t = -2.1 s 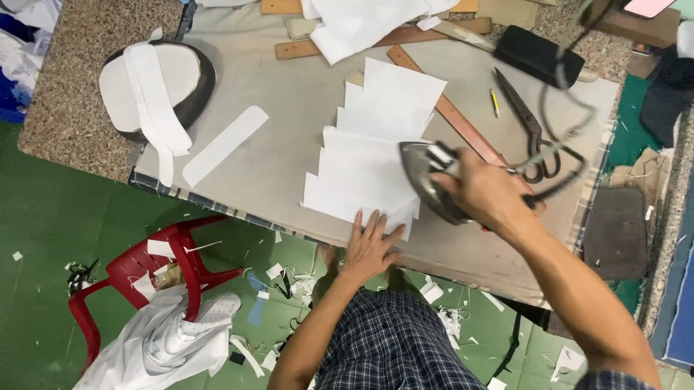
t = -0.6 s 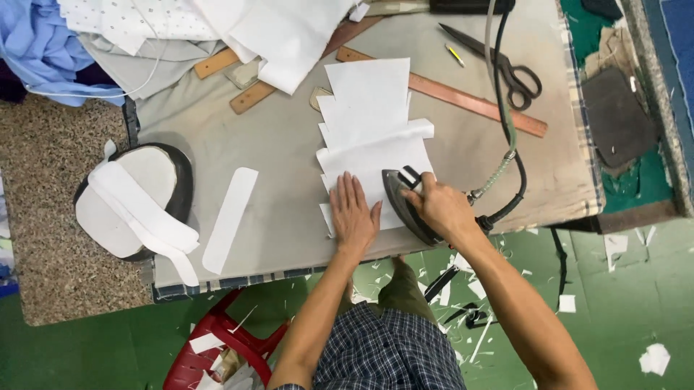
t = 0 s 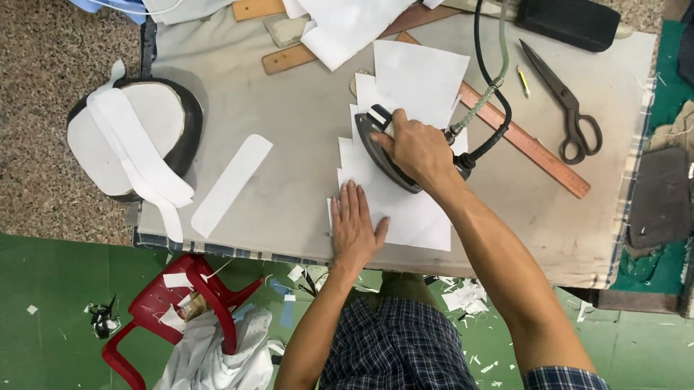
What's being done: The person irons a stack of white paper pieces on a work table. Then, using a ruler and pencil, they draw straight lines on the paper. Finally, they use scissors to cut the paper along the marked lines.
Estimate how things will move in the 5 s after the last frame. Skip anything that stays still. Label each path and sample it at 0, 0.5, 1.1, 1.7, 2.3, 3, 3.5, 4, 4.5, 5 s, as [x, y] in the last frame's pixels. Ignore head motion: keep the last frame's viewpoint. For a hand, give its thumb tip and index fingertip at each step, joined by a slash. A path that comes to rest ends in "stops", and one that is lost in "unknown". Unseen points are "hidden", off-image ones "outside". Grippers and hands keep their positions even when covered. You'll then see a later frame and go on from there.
steam iron: [396, 152] [423, 226] [411, 220] [347, 232] [447, 232] [393, 191] [478, 240] [677, 205] [669, 200] [658, 200]
short yellow pencil: [523, 81] [523, 81] [523, 81] [523, 81] [523, 81] [523, 81] [523, 81] [523, 81] [523, 81] [506, 95]
clear plastic template with red label: [359, 85] [359, 85] [359, 85] [359, 85] [359, 85] [359, 85] [359, 85] [359, 85] [359, 85] [331, 80]
left hand: [389, 217]/[360, 187] [365, 136]/[366, 105] [328, 192]/[308, 159] [274, 274]/[248, 245] [385, 223]/[368, 190] [369, 221]/[342, 189] [366, 222]/[341, 190] [403, 225]/[375, 195] [367, 169]/[355, 151] [342, 112]/[341, 86]
right hand: [374, 134]/[399, 130] [409, 227]/[430, 212] [395, 219]/[416, 210] [312, 246]/[335, 233] [442, 232]/[466, 225] [380, 177]/[397, 180] [487, 234]/[503, 240] outside [689, 209]/outside [505, 101]/[516, 101]

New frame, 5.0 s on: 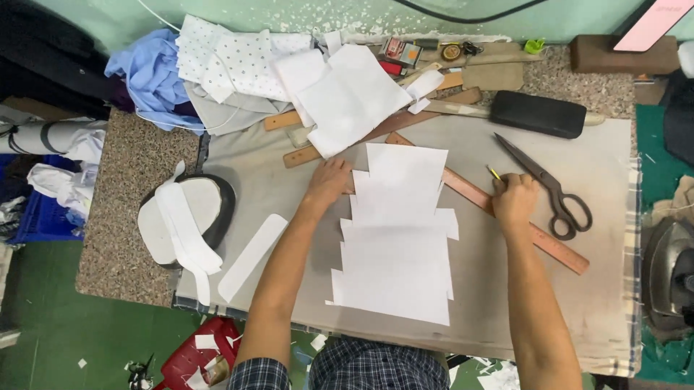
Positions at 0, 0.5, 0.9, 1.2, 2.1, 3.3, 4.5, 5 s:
short yellow pencil: [496, 174] [557, 239] [543, 291] [520, 305] [449, 261] [449, 267] [449, 266] [441, 274]
clear plastic template with red label: [324, 171] [286, 174] [390, 305] [399, 299] [396, 293] [396, 294] [394, 298] [394, 299]
left hand: [351, 191]/[350, 169] [255, 207]/[256, 203] [343, 299]/[351, 298] [357, 317]/[384, 299] [427, 335]/[419, 301] [432, 338]/[421, 301] stops
right hand: [496, 180]/[506, 180] [551, 245]/[542, 238] [527, 302]/[538, 283] [506, 313]/[512, 295] [446, 270]/[441, 256] [453, 276]/[439, 261] [447, 273]/[441, 261] [429, 270]/[426, 268]

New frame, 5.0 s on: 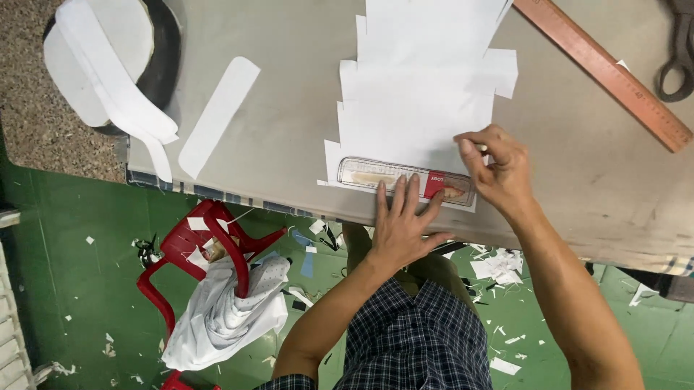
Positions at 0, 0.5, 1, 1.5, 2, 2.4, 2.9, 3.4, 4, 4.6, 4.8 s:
short yellow pencil: [478, 147] [399, 144] [396, 148] [378, 157] [415, 168] [444, 178] [480, 189] [406, 223] [427, 200] [448, 176] [409, 165]
left hand: [456, 233]/[445, 190] [446, 229]/[445, 191] [447, 228]/[446, 191] [452, 234]/[449, 196] [448, 231]/[450, 199] [444, 231]/[451, 199] [442, 230]/[449, 199] [432, 194]/[436, 191] [411, 183]/[446, 196] [421, 204]/[447, 192] [422, 218]/[441, 194]
right hand: [460, 143]/[455, 139] [397, 144]/[399, 139] [396, 147]/[396, 142] [382, 156]/[378, 154] [452, 177]/[462, 189] [480, 180]/[479, 194] [487, 197]/[487, 206] [406, 232]/[404, 223] [371, 207]/[378, 213] [458, 182]/[453, 172] [420, 167]/[414, 166]

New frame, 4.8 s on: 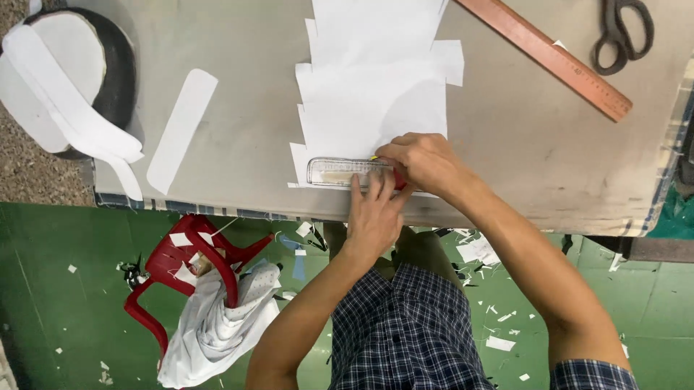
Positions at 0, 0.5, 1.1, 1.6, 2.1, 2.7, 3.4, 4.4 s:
short yellow pencil: [377, 158] [438, 168] [431, 128] stops
left hand: [396, 208]/[411, 183] [407, 208]/[417, 183] [411, 208]/[420, 181] [411, 210]/[417, 180] [410, 211]/[413, 180] [394, 214]/[383, 180] [388, 214]/[373, 177] [384, 212]/[372, 177]
right hand: [387, 159]/[382, 159] [452, 173]/[448, 179] [426, 170]/[430, 137] [420, 175]/[429, 133] [418, 175]/[430, 131] [419, 175]/[432, 132] [422, 172]/[436, 132] [429, 145]/[428, 126]

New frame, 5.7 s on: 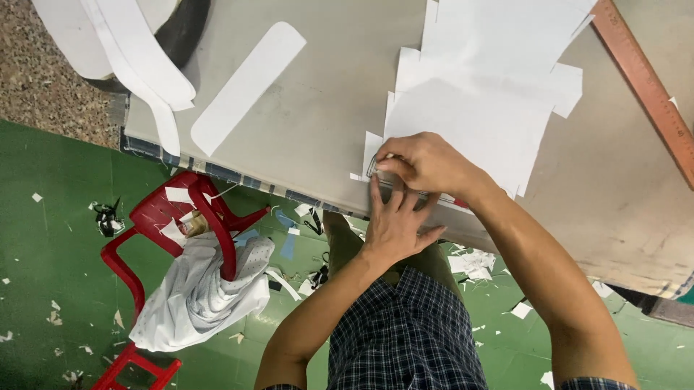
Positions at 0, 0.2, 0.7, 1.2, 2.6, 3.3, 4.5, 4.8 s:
short yellow pencil: hidden hidden [392, 150] [435, 215] [656, 172] outside [622, 176] [583, 169]
clear plastic template with red label: [432, 186] [432, 186] [432, 186] [432, 186] [510, 132] [627, 146] stops
orange-brown straight ruler: [640, 76] [640, 76] [640, 76] [640, 76] [640, 76] outside [439, 181] [426, 173]
left hand: [444, 225]/[438, 190] [443, 225]/[438, 190] [440, 222]/[436, 188] [411, 186]/[435, 186] [520, 162]/[506, 158] [526, 216]/[508, 182] [477, 208]/[409, 205] [470, 192]/[419, 158]
right hand: [378, 165]/[379, 160] [363, 164]/[369, 161] [391, 151]/[400, 148] [444, 228]/[442, 215] [678, 183]/[692, 177] outside [633, 190]/[630, 180] [575, 193]/[577, 174]

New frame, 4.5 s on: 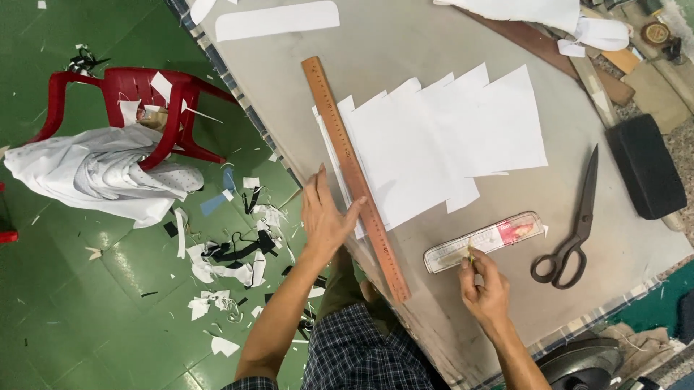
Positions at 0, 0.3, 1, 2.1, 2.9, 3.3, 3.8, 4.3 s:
short yellow pencil: [470, 256] [450, 235] [395, 216] [393, 221] [350, 103] [400, 237] [442, 198] [442, 198]
orange-brown straight ruler: [356, 179] [353, 173] [353, 164] [354, 169] [354, 169] [354, 169] [374, 183] [421, 181]
large black scissors: [577, 225] [577, 225] [577, 225] [577, 225] [577, 225] [577, 225] [578, 226] [575, 263]
left hand: [363, 199]/[321, 167] [370, 198]/[352, 147] [374, 204]/[352, 145] [374, 206]/[353, 146] [371, 202]/[351, 149] [373, 209]/[352, 151] [398, 217]/[370, 157] [377, 187]/[354, 149]
right hand: [468, 264]/[469, 253] [433, 242]/[441, 228] [390, 215]/[393, 214] [386, 216]/[388, 213] [342, 99]/[346, 103] [392, 238]/[391, 236] [539, 269]/[562, 255] [554, 288]/[585, 281]

